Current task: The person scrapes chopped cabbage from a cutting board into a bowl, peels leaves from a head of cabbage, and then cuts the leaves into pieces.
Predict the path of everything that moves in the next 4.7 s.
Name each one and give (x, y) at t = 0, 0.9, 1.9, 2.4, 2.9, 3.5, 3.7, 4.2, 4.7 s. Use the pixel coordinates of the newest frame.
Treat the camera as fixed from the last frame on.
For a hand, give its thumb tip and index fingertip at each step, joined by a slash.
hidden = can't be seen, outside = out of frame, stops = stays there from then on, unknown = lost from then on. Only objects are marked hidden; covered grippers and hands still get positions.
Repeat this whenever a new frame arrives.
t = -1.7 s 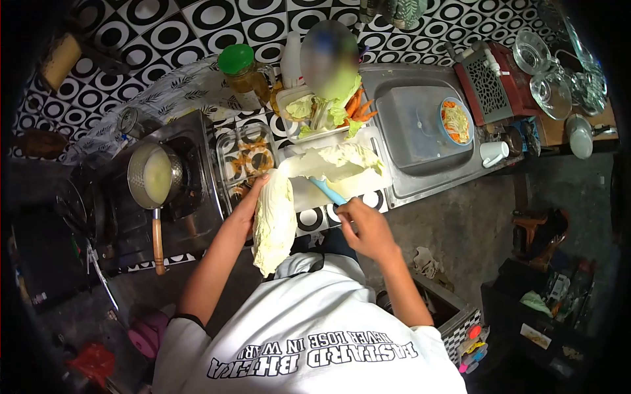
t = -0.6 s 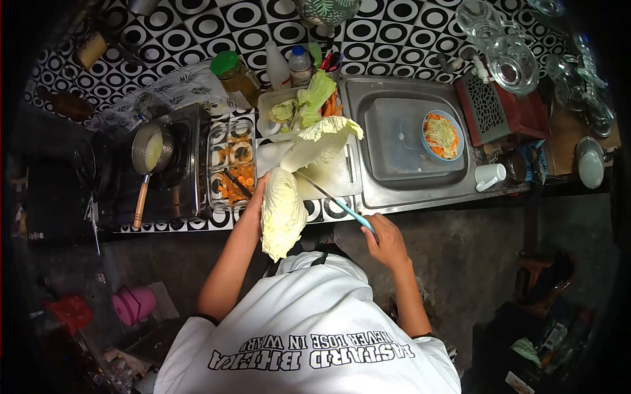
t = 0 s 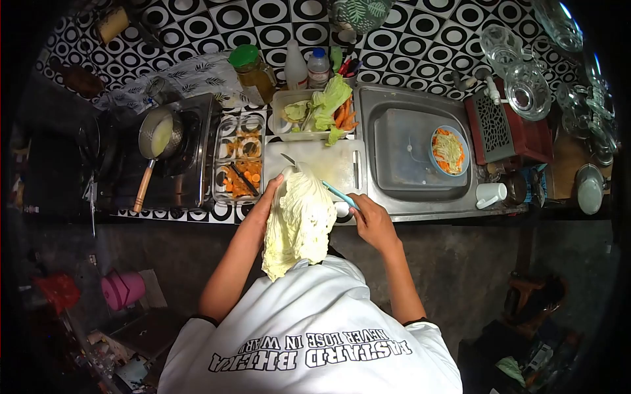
napa cabbage head: (280, 229) (263, 197) (283, 201) (297, 201) (298, 201) (298, 197) (299, 195) (295, 196) (293, 194)
large pale cabbage leaf: (309, 217) (297, 200) (324, 203) (344, 196) (350, 174) (345, 157) (345, 150) stops
blue-handled knife: (324, 184) (307, 169) (296, 155) (304, 161) (306, 163) (305, 162) (303, 159) (307, 165) (306, 165)
left hand: (282, 173)/(300, 183) (270, 157)/(284, 172) (286, 169)/(291, 174) (297, 173)/(294, 169) (296, 165)/(307, 175) (294, 161)/(306, 174) (294, 160)/(307, 172) (291, 161)/(303, 172) (288, 158)/(300, 168)
right hand: (354, 210)/(350, 198) (328, 190)/(323, 177) (318, 191)/(319, 174) (322, 190)/(323, 175) (322, 185)/(324, 180) (320, 177)/(321, 172) (317, 175)/(320, 173) (321, 184)/(325, 182) (322, 187)/(326, 183)

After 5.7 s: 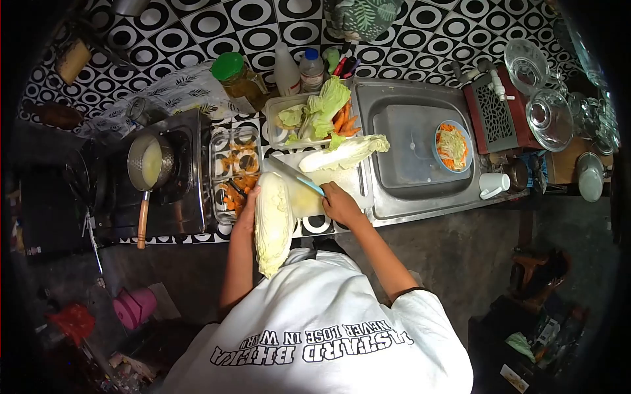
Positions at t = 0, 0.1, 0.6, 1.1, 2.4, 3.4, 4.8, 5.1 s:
napa cabbage head: (273, 223) (268, 222) (259, 187) (289, 145) (281, 134) stops
large pale cabbage leaf: (344, 155) (344, 155) (344, 155) (344, 155) (326, 180) (282, 227) (302, 209) (299, 209)
blue-handled knife: (299, 177) (295, 179) (298, 187) (298, 187) (298, 187) (323, 182) (350, 196) (346, 196)
left hand: (257, 186)/(272, 188) (250, 185)/(267, 186) (230, 158)/(259, 153) (277, 123)/(287, 128) (328, 209)/(311, 184) (297, 209)/(289, 198) (335, 190)/(334, 179) (332, 192)/(333, 180)
right hand: (324, 199)/(324, 190) (321, 200)/(320, 190) (285, 193)/(291, 174) (302, 134)/(291, 137) (337, 182)/(334, 175) (348, 201)/(345, 188) (365, 225)/(364, 207) (357, 227)/(357, 208)

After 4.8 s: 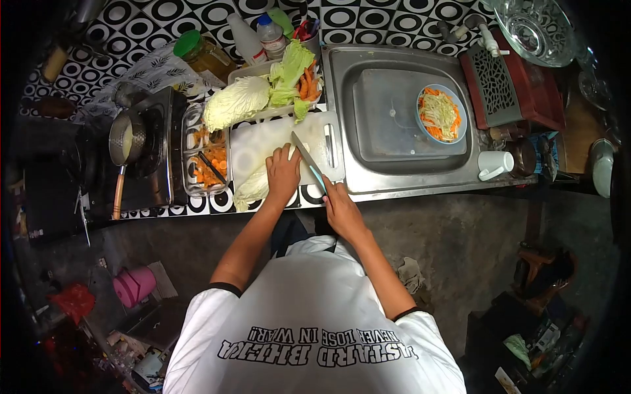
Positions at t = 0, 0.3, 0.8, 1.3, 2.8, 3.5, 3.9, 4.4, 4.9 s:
large pale cabbage leaf: (264, 180) (263, 180) (263, 182) (261, 181) (262, 178) (209, 188) (199, 167) (228, 162) (200, 166)
blue-handled knife: (312, 165) (310, 166) (308, 162) (308, 159) (338, 176) (284, 158) stops
left hand: (299, 160)/(298, 149) (297, 162)/(299, 150) (298, 162)/(300, 150) (300, 160)/(300, 146) (300, 160)/(290, 141) (188, 160)/(186, 157) (173, 143)/(177, 139) (207, 159)/(213, 143) (198, 166)/(206, 159)
right hand: (327, 198)/(327, 178) (321, 201)/(321, 179) (322, 207)/(319, 175) (320, 196)/(315, 166) (344, 207)/(347, 183) (315, 167)/(310, 140) (217, 194)/(219, 177) (225, 187)/(234, 180) (194, 191)/(204, 182)

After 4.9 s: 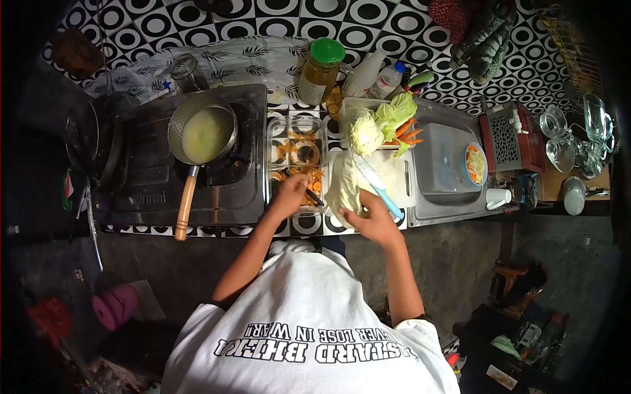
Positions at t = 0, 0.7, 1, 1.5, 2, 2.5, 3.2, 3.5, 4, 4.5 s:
large pale cabbage leaf: (347, 187) (320, 136) (321, 154) (318, 153) (317, 158) (318, 159) (330, 160) (334, 167) (327, 159) (324, 153)
left hand: (308, 184)/(310, 178) (314, 153)/(314, 144) (313, 172)/(322, 166) (307, 156)/(302, 141) (305, 149)/(291, 136) (309, 150)/(294, 132) (297, 147)/(285, 137) (305, 147)/(302, 144) (302, 131)/(293, 130) (307, 148)/(299, 128)
right hand: (342, 213)/(350, 205) (343, 179)/(350, 152) (348, 169)/(340, 161) (342, 174)/(335, 154) (341, 167)/(339, 151) (346, 168)/(341, 157) (364, 178)/(360, 164) (373, 185)/(367, 173) (363, 179)/(358, 169) (347, 170)/(348, 160)

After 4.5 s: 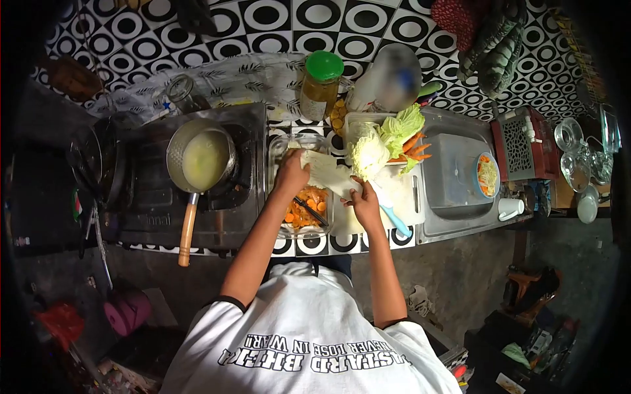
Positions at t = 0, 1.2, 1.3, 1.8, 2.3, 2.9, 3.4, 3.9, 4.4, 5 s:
large pale cabbage leaf: (327, 172) (332, 176) (336, 181) (322, 181) (312, 159) (307, 165) (302, 149) (294, 155) (296, 146) (294, 146)
left hand: (310, 168)/(301, 147) (295, 173)/(274, 171) (305, 169)/(288, 170) (302, 153)/(293, 151) (296, 151)/(289, 138) (291, 157)/(293, 148) (285, 139)/(288, 123) (278, 153)/(280, 139) (282, 148)/(284, 136) (276, 137)/(279, 129)
right hand: (351, 190)/(352, 179) (365, 198)/(354, 194) (365, 203)/(352, 197) (357, 203)/(353, 186) (333, 178)/(332, 162) (328, 181)/(325, 167) (312, 172)/(318, 160) (295, 166)/(302, 155) (295, 160)/(303, 152) (298, 157)/(306, 152)

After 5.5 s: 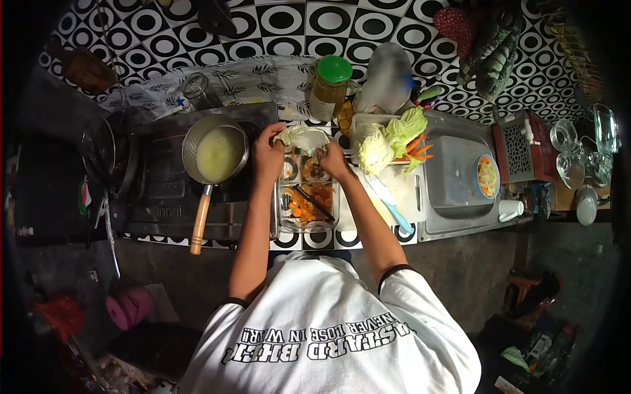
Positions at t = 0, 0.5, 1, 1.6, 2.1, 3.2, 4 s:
large pale cabbage leaf: (304, 139) (296, 137) (322, 163) (319, 165) (322, 170) (338, 180) (317, 167)
left hand: (281, 142)/(283, 121) (292, 164)/(287, 160) (310, 143)/(317, 141) (304, 144)/(297, 146) (315, 169)/(302, 151) (301, 155)/(296, 148) (303, 144)/(299, 136)
right hand: (314, 150)/(318, 145) (324, 166)/(320, 146) (340, 200)/(332, 166) (345, 196)/(335, 165) (337, 204)/(331, 178) (358, 185)/(347, 189) (344, 206)/(341, 170)

